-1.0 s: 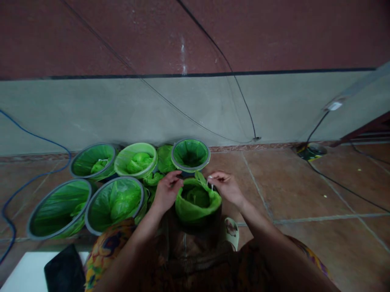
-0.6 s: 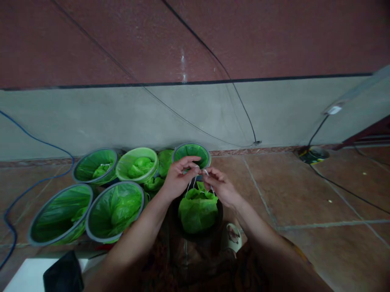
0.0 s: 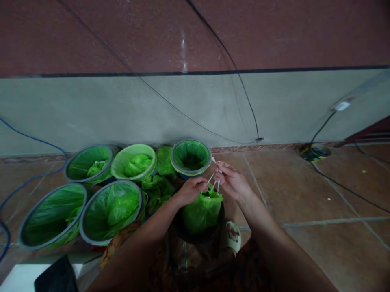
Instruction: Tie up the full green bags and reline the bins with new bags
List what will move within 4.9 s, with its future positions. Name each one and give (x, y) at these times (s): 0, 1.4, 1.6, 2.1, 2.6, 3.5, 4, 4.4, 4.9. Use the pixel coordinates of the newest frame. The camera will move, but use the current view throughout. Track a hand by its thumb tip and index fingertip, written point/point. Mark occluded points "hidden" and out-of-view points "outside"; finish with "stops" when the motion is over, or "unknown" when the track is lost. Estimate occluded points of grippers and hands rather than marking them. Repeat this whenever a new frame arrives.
left hand: (208, 184)/(209, 188) (204, 190)/(207, 194) (204, 187)/(207, 189) (201, 182)/(201, 187) (198, 181)/(198, 187) (205, 181)/(202, 182) (201, 186)/(203, 185) (207, 182)/(204, 178) (190, 191)/(195, 191)
right hand: (217, 166)/(219, 169) (203, 191)/(203, 189) (205, 189)/(202, 187) (209, 180)/(206, 183) unknown

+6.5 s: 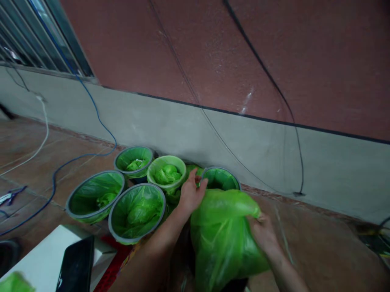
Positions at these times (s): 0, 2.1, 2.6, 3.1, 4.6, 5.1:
full green bag with white drawstring: (225, 237) (191, 179) (191, 175) stops
empty green bin liner: (178, 200) (178, 200) (173, 204) (176, 191) hidden hidden
left hand: (206, 182)/(199, 172) (212, 192)/(215, 192) unknown
right hand: (241, 214)/(239, 219) (191, 183)/(189, 178) (176, 201)/(174, 198) (185, 183)/(187, 186) unknown

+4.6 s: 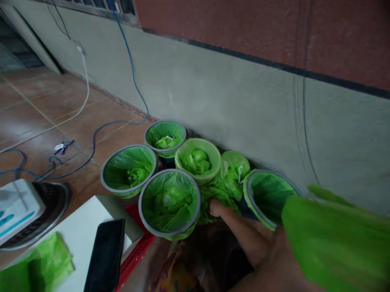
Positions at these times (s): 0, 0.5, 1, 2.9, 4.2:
empty green bin liner: hidden hidden (303, 214) (370, 261) outside

